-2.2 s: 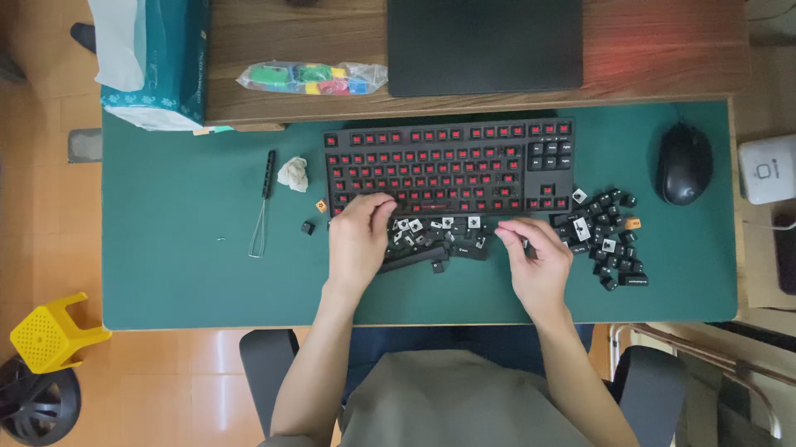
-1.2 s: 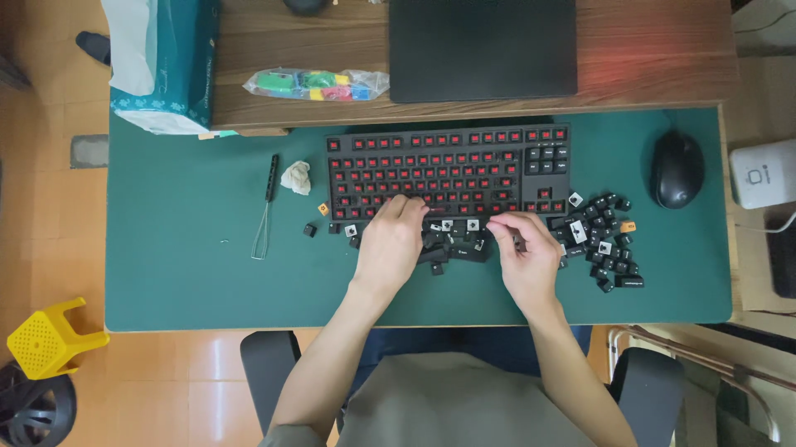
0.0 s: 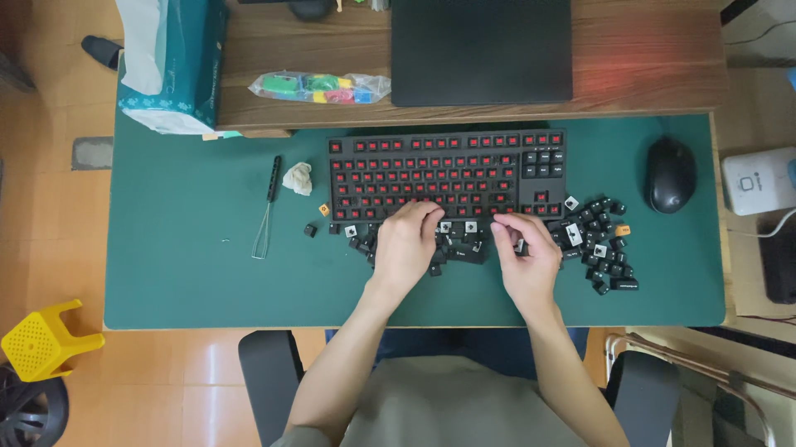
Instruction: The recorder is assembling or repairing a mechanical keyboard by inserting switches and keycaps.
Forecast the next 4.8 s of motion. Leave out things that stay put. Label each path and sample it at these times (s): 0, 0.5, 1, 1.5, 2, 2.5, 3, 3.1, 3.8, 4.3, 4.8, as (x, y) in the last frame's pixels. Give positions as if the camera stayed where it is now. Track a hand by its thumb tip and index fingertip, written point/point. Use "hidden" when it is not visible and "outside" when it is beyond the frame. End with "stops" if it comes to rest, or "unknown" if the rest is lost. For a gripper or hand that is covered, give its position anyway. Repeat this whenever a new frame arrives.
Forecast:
left hand: (437, 210)/(439, 211) (458, 212)/(458, 212) (452, 211)/(454, 210) (441, 204)/(442, 204) (464, 201)/(468, 202) (461, 199)/(462, 200) (474, 197)/(480, 202) (485, 200)/(484, 209) (477, 199)/(483, 204) (474, 195)/(481, 206) (479, 202)/(487, 211)
right hand: (498, 223)/(496, 218) (569, 231)/(565, 220) (583, 231)/(588, 224) (566, 227)/(571, 223) (565, 228)/(569, 223) stops

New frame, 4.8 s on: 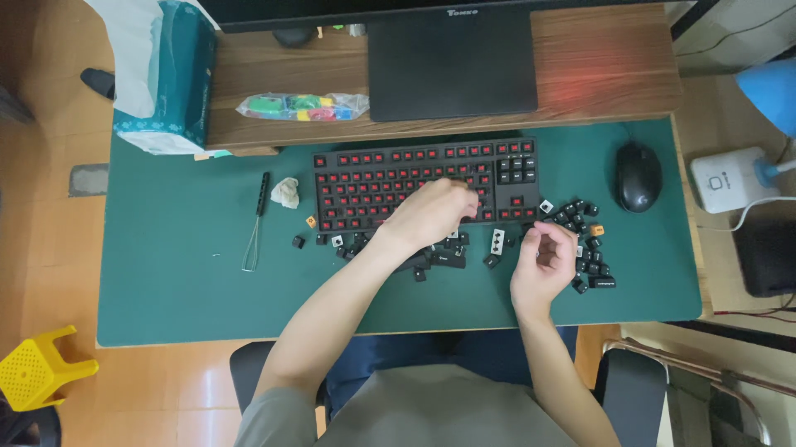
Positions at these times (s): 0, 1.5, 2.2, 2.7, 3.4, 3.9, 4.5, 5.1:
small black cleaning brush: hidden hidden (415, 235) (343, 229) (260, 223) (266, 220) hidden hidden
left hand: (459, 210)/(467, 218) (388, 230)/(393, 223) (402, 239)/(408, 232) (399, 245)/(406, 242) (252, 236)/(253, 232) (260, 232)/(256, 228) (351, 183)/(362, 172) (382, 167)/(379, 169)
right hand: (538, 229)/(539, 225) (496, 216)/(489, 214) (428, 246)/(429, 224) (455, 226)/(446, 230) (299, 191)/(292, 195) (313, 216)/(270, 184) (474, 223)/(477, 210) (490, 228)/(492, 217)

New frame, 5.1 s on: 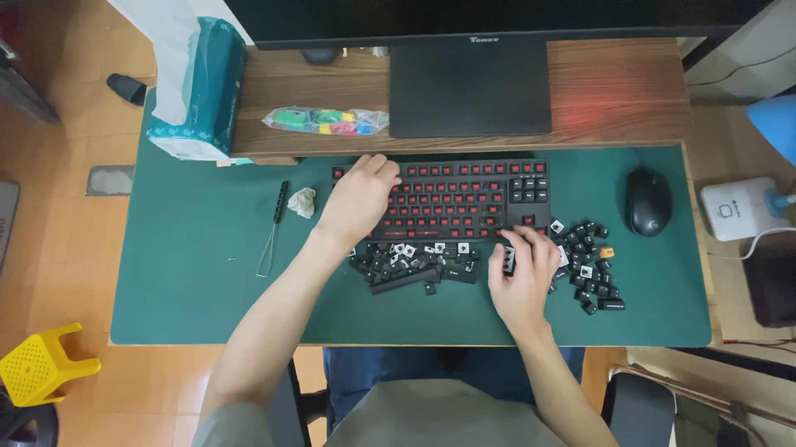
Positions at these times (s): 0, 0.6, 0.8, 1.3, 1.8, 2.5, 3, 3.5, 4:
left hand: (397, 180)/(393, 182) (393, 184)/(393, 190) (403, 190)/(399, 195) (394, 200)/(394, 207) (407, 192)/(408, 195) (413, 199)/(411, 202) (416, 206)/(416, 208) (406, 214)/(406, 213) (413, 213)/(421, 212)

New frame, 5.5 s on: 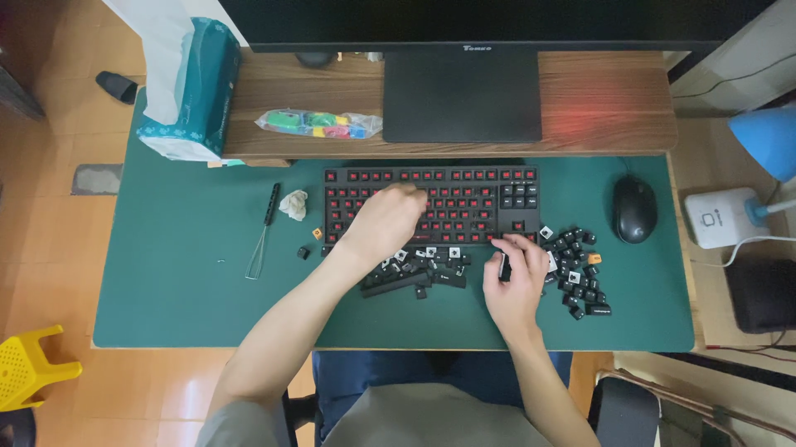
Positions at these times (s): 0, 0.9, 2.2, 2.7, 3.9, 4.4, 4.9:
left hand: (413, 207)/(414, 214) (423, 219)/(428, 227) (434, 221)/(437, 234) (435, 221)/(438, 230) (457, 228)/(461, 236) (466, 189)/(465, 192) (465, 191)/(465, 198)

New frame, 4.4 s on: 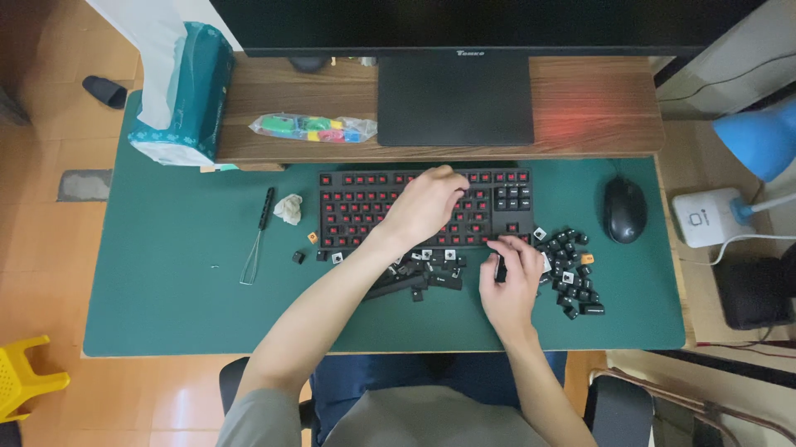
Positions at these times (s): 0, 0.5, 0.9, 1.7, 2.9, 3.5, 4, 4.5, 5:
left hand: (462, 192)/(461, 195) (460, 194)/(461, 200) (480, 184)/(482, 190) (492, 227)/(490, 234) (473, 227)/(470, 231) (488, 239)/(490, 243) (476, 239)/(485, 245) (411, 239)/(406, 251) (356, 220)/(358, 214)
right hand: (495, 255)/(490, 245) (496, 254)/(491, 243) (492, 251)/(493, 237) (522, 207)/(516, 181) (521, 204)/(511, 183) (526, 205)/(513, 184) (525, 203)/(513, 185) (525, 203)/(511, 185) (484, 205)/(486, 192)

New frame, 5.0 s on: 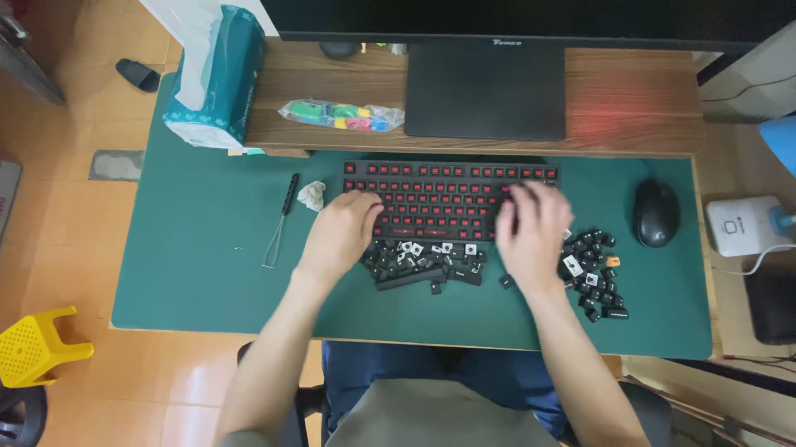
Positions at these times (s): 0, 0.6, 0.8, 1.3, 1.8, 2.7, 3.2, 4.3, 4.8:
left hand: (378, 210)/(379, 204) (378, 200)/(383, 202) (396, 206)/(401, 206) (392, 206)/(401, 210) (387, 199)/(389, 209) (403, 196)/(402, 200) (411, 211)/(410, 213) (419, 212)/(416, 216) (420, 209)/(419, 212)
right hand: (509, 201)/(512, 188) (479, 214)/(492, 193) (480, 212)/(492, 192) (483, 211)/(495, 192) stops

